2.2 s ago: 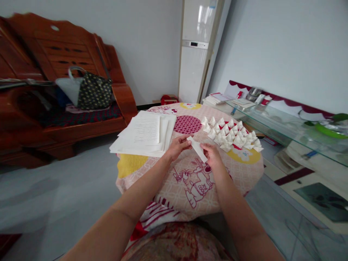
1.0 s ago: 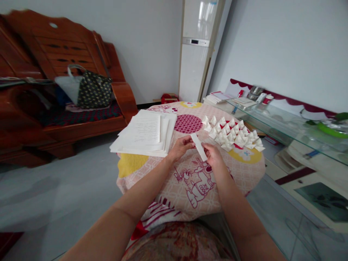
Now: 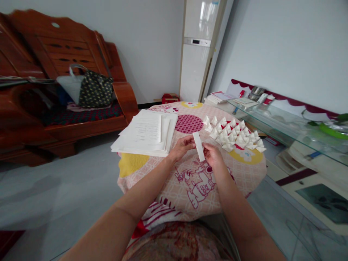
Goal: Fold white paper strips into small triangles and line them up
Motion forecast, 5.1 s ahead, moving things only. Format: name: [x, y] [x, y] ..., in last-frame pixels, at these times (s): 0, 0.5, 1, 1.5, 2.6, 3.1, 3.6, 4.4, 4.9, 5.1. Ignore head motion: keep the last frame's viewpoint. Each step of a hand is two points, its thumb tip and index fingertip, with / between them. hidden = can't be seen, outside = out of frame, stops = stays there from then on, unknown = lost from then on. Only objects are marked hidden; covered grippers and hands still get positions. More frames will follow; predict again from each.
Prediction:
white paper strip: [199, 146] [194, 142] [194, 140] [194, 147] [193, 148] stops
left hand: [198, 146]/[200, 139] [192, 143]/[189, 141] [191, 137]/[188, 137] [194, 144]/[193, 142] [195, 145]/[191, 143] [194, 144]/[193, 143] [197, 146]/[193, 145] [196, 146]/[194, 147] [196, 145]/[194, 146] [194, 145]/[194, 143]
right hand: [202, 143]/[204, 145] [200, 143]/[200, 147] [199, 143]/[197, 146] [201, 147]/[197, 141] [196, 150]/[195, 147] [196, 147]/[197, 149] stops

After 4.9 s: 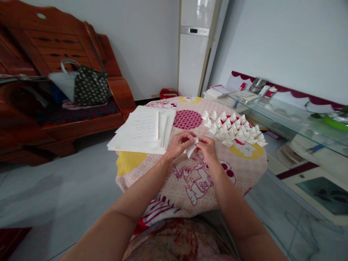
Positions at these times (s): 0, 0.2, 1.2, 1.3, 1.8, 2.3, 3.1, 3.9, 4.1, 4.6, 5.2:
white paper strip: [192, 148] [192, 146] [192, 146] [192, 146] [194, 144] [195, 137] [192, 142] [194, 148] stops
left hand: [194, 141]/[193, 142] [192, 142]/[192, 139] [193, 140]/[190, 137] [193, 140]/[190, 137] [193, 140]/[193, 137] [188, 136]/[190, 129] [194, 141]/[196, 132] [196, 142]/[192, 144] [196, 142]/[193, 144] [198, 145]/[194, 142] [195, 143]/[193, 144]
right hand: [195, 143]/[196, 146] [195, 143]/[196, 146] [201, 138]/[199, 142] [201, 137]/[199, 143] [201, 138]/[205, 144] [204, 135]/[205, 138] [193, 144]/[191, 138] [198, 142]/[197, 143] stops

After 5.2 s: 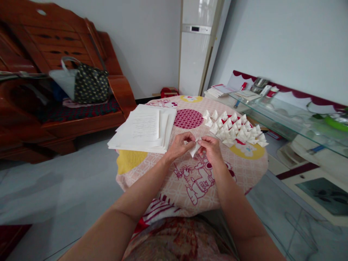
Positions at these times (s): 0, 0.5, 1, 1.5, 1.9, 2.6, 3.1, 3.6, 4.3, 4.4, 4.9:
white paper strip: [195, 148] [195, 147] [196, 147] [194, 146] [193, 142] [199, 137] [200, 139] [200, 139] [195, 142] stops
left hand: [196, 142]/[194, 144] [196, 141]/[194, 140] [196, 141]/[195, 138] [195, 139]/[196, 134] [195, 137]/[195, 133] [196, 145]/[199, 135] [196, 146]/[199, 137] [196, 146]/[199, 137] [195, 142]/[195, 130] stops
right hand: [198, 141]/[199, 144] [198, 142]/[198, 143] [201, 138]/[200, 144] [197, 141]/[198, 146] [193, 149]/[192, 149] [196, 143]/[196, 141] [196, 143]/[195, 142] [198, 144]/[197, 142] [194, 147]/[191, 145] [194, 147]/[193, 148] [195, 147]/[191, 142]

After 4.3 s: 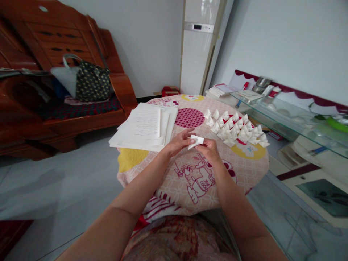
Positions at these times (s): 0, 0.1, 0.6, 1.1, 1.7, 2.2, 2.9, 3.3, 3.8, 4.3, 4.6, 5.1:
left hand: [196, 141]/[196, 129] [196, 143]/[196, 127] [195, 140]/[196, 129] [194, 140]/[191, 141] [192, 145]/[189, 142] [192, 143]/[187, 143] [194, 142]/[193, 134] [192, 141]/[192, 133] [193, 137]/[193, 136] [193, 136]/[190, 137] stops
right hand: [195, 146]/[192, 145] [195, 147]/[194, 147] [196, 146]/[192, 141] [195, 145]/[195, 145] [198, 141]/[198, 144] [199, 140]/[198, 143] [196, 142]/[197, 134] [200, 139]/[199, 142] [200, 139]/[198, 143] [198, 141]/[197, 143] [193, 144]/[194, 148] [191, 148]/[194, 151]

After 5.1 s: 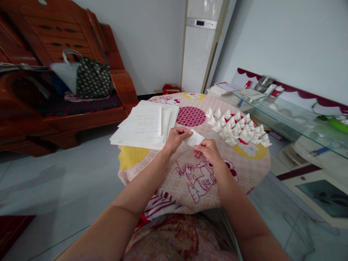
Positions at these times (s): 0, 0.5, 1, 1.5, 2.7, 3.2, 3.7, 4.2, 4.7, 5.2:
white paper strip: [195, 138] [195, 138] [194, 145] [199, 142] [201, 141] [202, 142] [203, 140] [197, 148] [193, 142] [195, 141]
left hand: [195, 132]/[191, 136] [194, 133]/[190, 135] [196, 138]/[192, 140] [198, 142]/[198, 135] [200, 139]/[193, 146] [201, 143]/[194, 149] [199, 146]/[194, 152] [198, 138]/[196, 139] [192, 131]/[189, 138] [191, 130]/[189, 136]
right hand: [192, 146]/[195, 150] [192, 146]/[194, 149] [197, 140]/[198, 145] [202, 138]/[201, 141] [205, 137]/[206, 139] [206, 137]/[207, 139] [207, 136]/[209, 138] [199, 140]/[200, 143] [200, 140]/[200, 145] [198, 142]/[199, 147]

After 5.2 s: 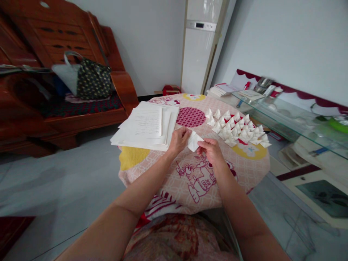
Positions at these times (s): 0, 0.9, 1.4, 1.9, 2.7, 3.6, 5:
white paper strip: [195, 141] [195, 144] [195, 142] [193, 143] [193, 147] stops
left hand: [191, 131]/[189, 137] [190, 149]/[187, 152] [190, 145]/[194, 147] [190, 148]/[193, 146] [189, 145]/[190, 148] [189, 143]/[188, 145] [191, 143]/[194, 146]
right hand: [198, 142]/[199, 148] [196, 137]/[199, 141] [196, 136]/[194, 138] [195, 147]/[196, 151] [196, 147]/[197, 152] [197, 146]/[198, 149] [198, 145]/[199, 148]

